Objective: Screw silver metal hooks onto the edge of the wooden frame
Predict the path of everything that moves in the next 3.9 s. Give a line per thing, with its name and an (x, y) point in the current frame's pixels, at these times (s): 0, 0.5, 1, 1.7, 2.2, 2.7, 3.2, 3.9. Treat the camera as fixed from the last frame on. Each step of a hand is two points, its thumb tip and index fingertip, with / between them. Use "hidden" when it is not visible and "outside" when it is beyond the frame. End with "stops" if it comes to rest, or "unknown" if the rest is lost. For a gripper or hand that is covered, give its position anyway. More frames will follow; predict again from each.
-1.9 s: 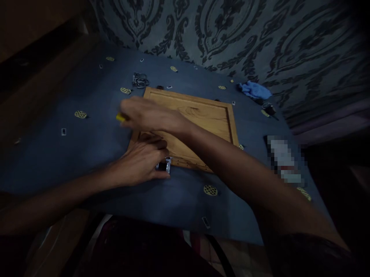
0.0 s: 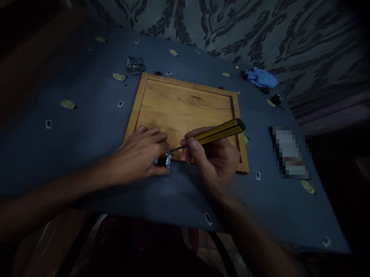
yellow and black screwdriver: (209, 135) (202, 133) (230, 138) (211, 138) (210, 138) (202, 137) (230, 136) (209, 139)
right hand: (185, 137)/(186, 139) (194, 135)/(187, 130) (207, 133)/(206, 133) (194, 138)/(195, 136) (197, 138)/(193, 134) (178, 141)/(185, 141) (209, 133)/(210, 137) (188, 140)/(190, 136)

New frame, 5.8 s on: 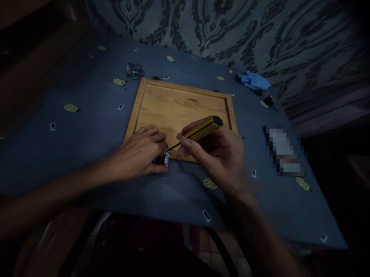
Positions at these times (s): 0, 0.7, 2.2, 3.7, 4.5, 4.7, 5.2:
yellow and black screwdriver: (197, 132) (217, 127) (194, 129) (197, 133) (195, 134) (194, 135) (202, 132)
right hand: (175, 142)/(180, 134) (192, 129)/(198, 134) (180, 138)/(179, 129) (178, 139)/(187, 141) (172, 142)/(183, 150) (172, 143)/(183, 150) (175, 139)/(188, 141)

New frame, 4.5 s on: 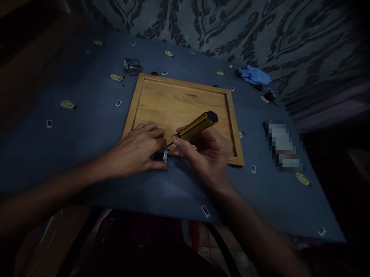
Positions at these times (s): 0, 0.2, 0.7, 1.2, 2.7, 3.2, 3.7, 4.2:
yellow and black screwdriver: (193, 129) (193, 130) (200, 126) (195, 128) (201, 126) (196, 129) (191, 124) (195, 131)
right hand: (171, 138)/(181, 145) (171, 139)/(182, 145) (173, 133)/(186, 136) (170, 136)/(182, 138) (177, 133)/(177, 131) (173, 137)/(174, 138) (170, 137)/(171, 132) (169, 137)/(173, 141)

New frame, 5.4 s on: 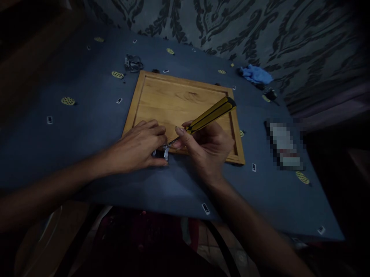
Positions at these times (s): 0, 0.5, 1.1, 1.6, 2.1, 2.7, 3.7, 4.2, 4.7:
yellow and black screwdriver: (204, 120) (200, 122) (196, 125) (194, 126) (208, 121) (196, 121) stops
left hand: (167, 162)/(166, 148) (166, 162)/(165, 148) (168, 162)/(168, 147) (167, 163)/(164, 148) (167, 163)/(163, 149) (166, 162)/(166, 147) (206, 125)/(199, 128) (203, 122)/(194, 126) (203, 120)/(194, 123)
right hand: (173, 128)/(182, 128) (170, 131)/(178, 130) (176, 133)/(171, 131) (172, 132)/(177, 142) (184, 127)/(184, 132) (178, 129)/(181, 139) (181, 130)/(183, 138) (181, 161)/(177, 157) (172, 166)/(164, 152)

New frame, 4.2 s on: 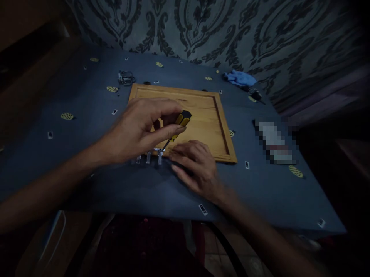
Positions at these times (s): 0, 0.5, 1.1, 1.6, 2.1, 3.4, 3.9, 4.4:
yellow and black screwdriver: (178, 129) (178, 127) (167, 112) (167, 121) (167, 121) (168, 123) (168, 124) (170, 126)
left hand: (184, 127)/(179, 131) (184, 125)/(178, 128) (184, 108)/(171, 111) (178, 118)/(166, 122) (179, 122)/(171, 122) (179, 124)/(171, 123) (184, 129)/(174, 123) (179, 129)/(177, 125)
right hand: (173, 164)/(170, 161) (167, 170)/(159, 157) (167, 167)/(158, 158) stops

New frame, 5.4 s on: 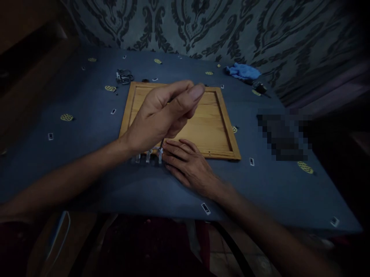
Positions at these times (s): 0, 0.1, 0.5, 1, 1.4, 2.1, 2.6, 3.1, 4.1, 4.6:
yellow and black screwdriver: (164, 129) (164, 129) (163, 133) (161, 133) (164, 131) (161, 122) (161, 124) (161, 122) (162, 124) (165, 117)
left hand: (210, 85)/(182, 114) (207, 86)/(182, 113) (209, 99)/(184, 120) (190, 90)/(188, 102) (205, 88)/(196, 110) (190, 68)/(183, 95) (191, 72)/(182, 98) (193, 87)/(186, 103) (200, 88)/(191, 107) (207, 87)/(189, 104)

